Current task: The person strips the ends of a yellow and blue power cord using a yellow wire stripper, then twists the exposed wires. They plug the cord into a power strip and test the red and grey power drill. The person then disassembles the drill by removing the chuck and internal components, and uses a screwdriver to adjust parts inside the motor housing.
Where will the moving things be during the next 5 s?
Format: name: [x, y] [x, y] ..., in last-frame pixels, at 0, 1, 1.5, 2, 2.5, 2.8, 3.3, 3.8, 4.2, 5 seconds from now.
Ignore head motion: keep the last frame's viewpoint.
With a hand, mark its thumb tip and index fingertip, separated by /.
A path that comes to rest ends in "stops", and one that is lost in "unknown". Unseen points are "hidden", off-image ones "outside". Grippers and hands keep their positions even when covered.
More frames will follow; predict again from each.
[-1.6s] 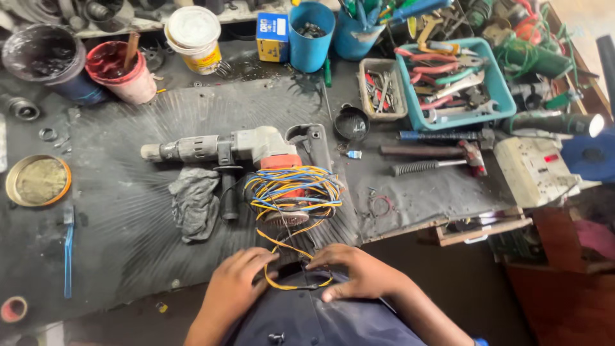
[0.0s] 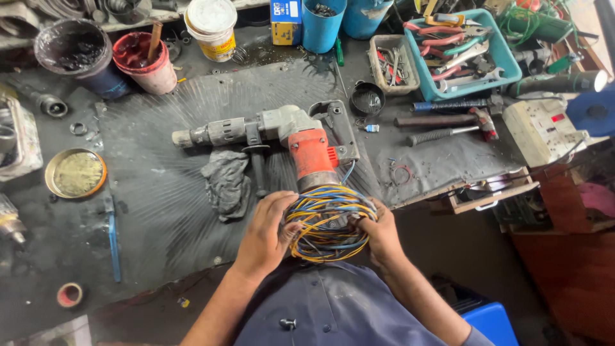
yellow and blue coiled power cord: [329, 221] [412, 175] [425, 157] [428, 157] [430, 152] [448, 153] [441, 156] [446, 160] [440, 160] [444, 163]
right hand: [353, 220]/[354, 208] [430, 152]/[431, 143] [447, 126]/[444, 110] [462, 146]/[467, 139] [439, 189]/[446, 172] [502, 200]/[475, 179] [466, 194]/[454, 200] [573, 215]/[554, 224] [509, 183]/[487, 187] [494, 146]/[491, 145]

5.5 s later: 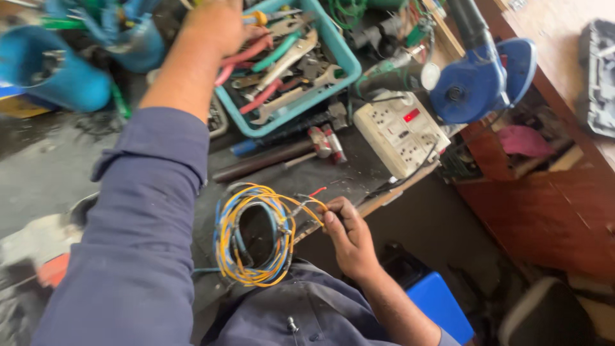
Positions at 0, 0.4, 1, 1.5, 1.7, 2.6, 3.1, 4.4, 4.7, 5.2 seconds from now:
yellow and blue coiled power cord: [256, 234] [255, 236] [249, 245] [246, 256] [242, 259] [241, 260] [240, 255] [238, 263] [231, 270] [227, 283]
yellow-handled wire stripper pliers: [256, 18] [243, 96] [216, 256] [228, 260] [237, 261] [216, 268] [164, 244] [166, 336] outside outside
right hand: [327, 215]/[322, 216] [326, 220]/[323, 219] [277, 231]/[273, 233] [267, 253]/[267, 247] [263, 261]/[262, 256] [248, 265]/[244, 255] [270, 246]/[269, 242] [251, 288]/[254, 285] [254, 297]/[255, 292] [245, 337]/[247, 333]

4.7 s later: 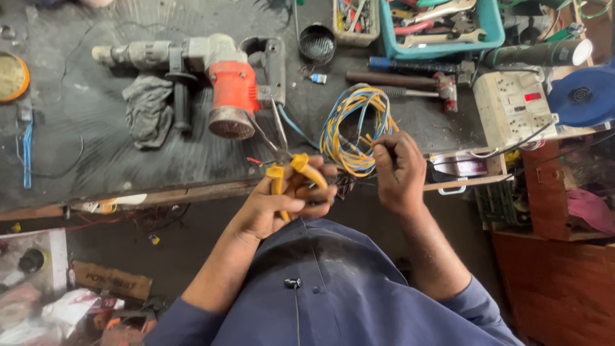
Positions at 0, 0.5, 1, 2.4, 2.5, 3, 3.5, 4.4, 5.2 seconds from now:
yellow and blue coiled power cord: [357, 130] [350, 138] [363, 124] [373, 119] [374, 120] [368, 120] [367, 120] [365, 129] [364, 125]
yellow-handled wire stripper pliers: [287, 165] [304, 180] [336, 158] [351, 148] [351, 150] [343, 160] [341, 152] [409, 7] [434, 2]
left hand: [300, 203]/[316, 159] [300, 201]/[294, 164] [331, 167]/[338, 139] [356, 153]/[359, 115] [357, 153]/[361, 122] [351, 171]/[358, 155] [361, 151]/[359, 144] outside [349, 159]/[350, 159]
right hand: [379, 147]/[380, 145] [356, 176]/[356, 177] [362, 162]/[360, 154] [387, 151]/[377, 151] [384, 153]/[376, 150] [346, 173]/[376, 163] [360, 150]/[384, 169] [413, 161]/[411, 159] [364, 163]/[368, 163]

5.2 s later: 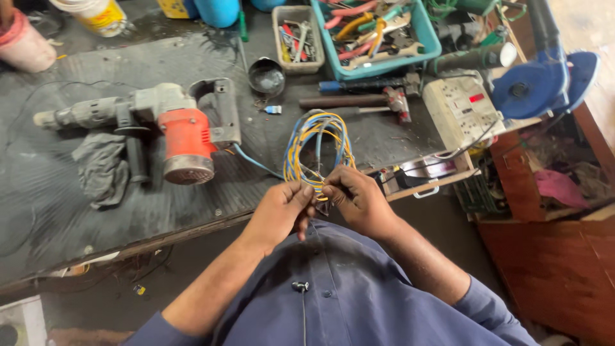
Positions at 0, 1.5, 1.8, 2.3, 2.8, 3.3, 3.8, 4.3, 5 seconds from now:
yellow and blue coiled power cord: [318, 152] [314, 143] stops
left hand: [309, 188]/[311, 187] [295, 179]/[290, 166] [290, 189]/[294, 187] [277, 168]/[281, 161] [290, 158]/[288, 144] [296, 153]/[294, 136] [299, 148]/[302, 140] [304, 157]/[302, 145] [298, 159]/[300, 145]
right hand: [325, 189]/[329, 188] [313, 171]/[317, 176] [302, 173]/[306, 173] [306, 169]/[308, 171] [315, 156]/[315, 161] [322, 152]/[321, 159] [313, 159]/[315, 162] [312, 161]/[316, 164] [317, 163]/[316, 165]

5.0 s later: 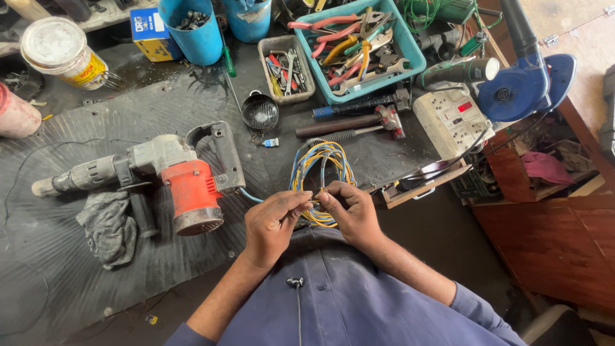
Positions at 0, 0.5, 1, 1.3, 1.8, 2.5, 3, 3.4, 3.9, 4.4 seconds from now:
yellow and blue coiled power cord: [322, 180] [325, 179] [324, 181] [323, 179] [329, 180] [338, 177] [329, 179] [334, 178] stops
left hand: [307, 202]/[308, 190] [302, 211]/[301, 202] [295, 204]/[298, 191] [300, 212]/[307, 202] [311, 217]/[313, 203] [341, 206]/[336, 183] [331, 197]/[336, 219] [347, 208]/[346, 201] [351, 202]/[347, 193] [348, 196]/[349, 189]
right hand: [323, 197]/[321, 198] [314, 203]/[313, 205] [317, 205]/[315, 212] [316, 215]/[318, 216] [329, 218]/[330, 212] [352, 205]/[351, 198] [365, 206]/[362, 197] [370, 208]/[365, 200] [369, 206]/[367, 198] [366, 200]/[365, 191]

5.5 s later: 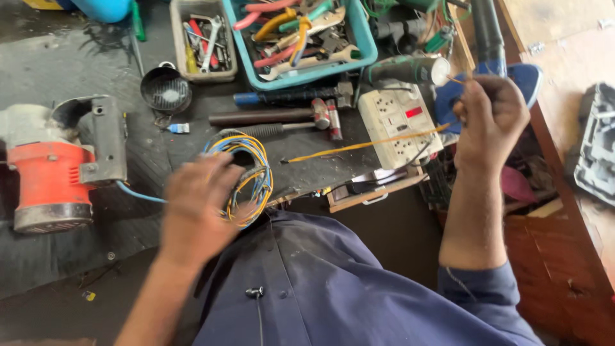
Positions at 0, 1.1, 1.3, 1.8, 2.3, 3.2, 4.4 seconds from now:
left hand: [254, 205]/[233, 164] [197, 244]/[194, 234] [205, 244]/[205, 236] [202, 240]/[204, 232] [149, 237]/[144, 231] [136, 238]/[140, 232] [131, 238]/[137, 233]
right hand: [472, 88]/[469, 88] [394, 105]/[396, 103] [392, 107]/[396, 105] [394, 103]/[394, 102] [392, 100]/[391, 101] [385, 106]/[392, 104] [390, 110]/[394, 108]

